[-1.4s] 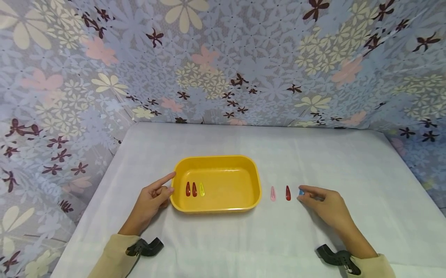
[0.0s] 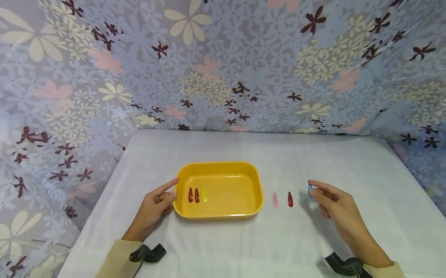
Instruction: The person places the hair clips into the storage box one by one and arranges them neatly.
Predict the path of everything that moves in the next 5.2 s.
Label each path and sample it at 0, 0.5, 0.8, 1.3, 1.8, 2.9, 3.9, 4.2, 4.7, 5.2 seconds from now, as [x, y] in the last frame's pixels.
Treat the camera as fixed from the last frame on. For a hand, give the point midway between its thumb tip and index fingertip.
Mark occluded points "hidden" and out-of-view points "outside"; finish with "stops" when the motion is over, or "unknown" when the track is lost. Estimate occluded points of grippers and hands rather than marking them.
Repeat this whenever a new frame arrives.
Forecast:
blue hair clip: [309, 190] [302, 183] [292, 184] [272, 186] [258, 188] [233, 185] [212, 189] [211, 189] stops
right hand: [312, 185] [305, 179] [296, 179] [275, 183] [261, 187] [237, 183] [216, 187] [215, 188] [212, 193] [212, 192]

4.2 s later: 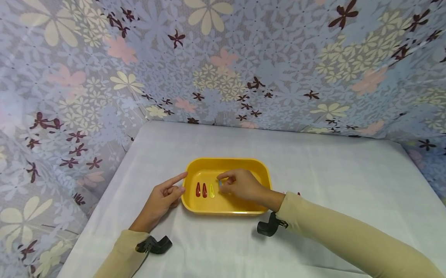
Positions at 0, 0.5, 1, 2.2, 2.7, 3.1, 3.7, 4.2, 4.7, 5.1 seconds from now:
right hand: [223, 185] [221, 190] [221, 188] [313, 189] [303, 197] [303, 197] [301, 197] [301, 197] [301, 197] [304, 194]

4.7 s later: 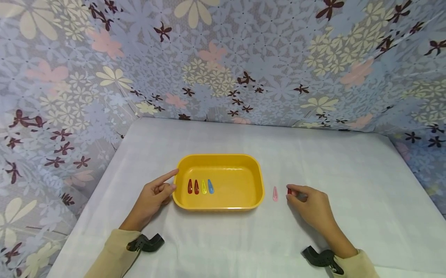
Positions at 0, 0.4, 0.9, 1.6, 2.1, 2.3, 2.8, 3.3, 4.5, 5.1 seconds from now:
dark red hair clip: [290, 192] [291, 190] [294, 189] [294, 188] [291, 186] [289, 187] [283, 187] [276, 182] [242, 177] [223, 180]
right hand: [293, 191] [295, 188] [299, 186] [298, 184] [295, 183] [293, 184] [288, 184] [279, 178] [244, 176] [227, 179]

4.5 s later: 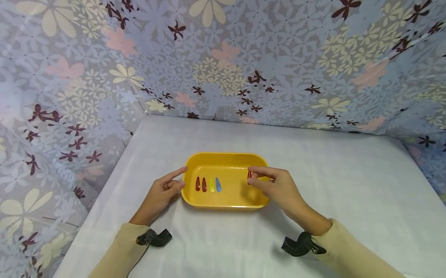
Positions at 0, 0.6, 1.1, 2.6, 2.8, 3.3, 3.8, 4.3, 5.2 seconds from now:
dark red hair clip: [250, 176] [232, 179] [226, 180] [224, 183] stops
right hand: [253, 175] [235, 178] [228, 180] [238, 161] [262, 152] [298, 184] [292, 193] [289, 193] [287, 194]

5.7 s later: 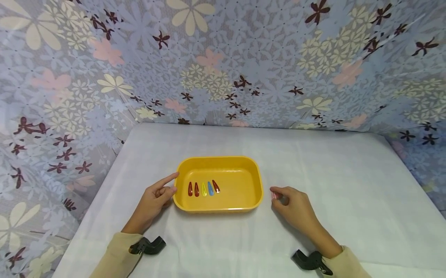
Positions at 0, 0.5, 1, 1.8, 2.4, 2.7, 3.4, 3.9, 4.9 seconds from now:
pink hair clip: [274, 196] [273, 195] [273, 194] [276, 188] [283, 182] [281, 179] [262, 175] [242, 174] [222, 183]
right hand: [277, 193] [276, 193] [276, 191] [281, 186] [287, 179] [285, 176] [266, 172] [244, 173] [226, 181]

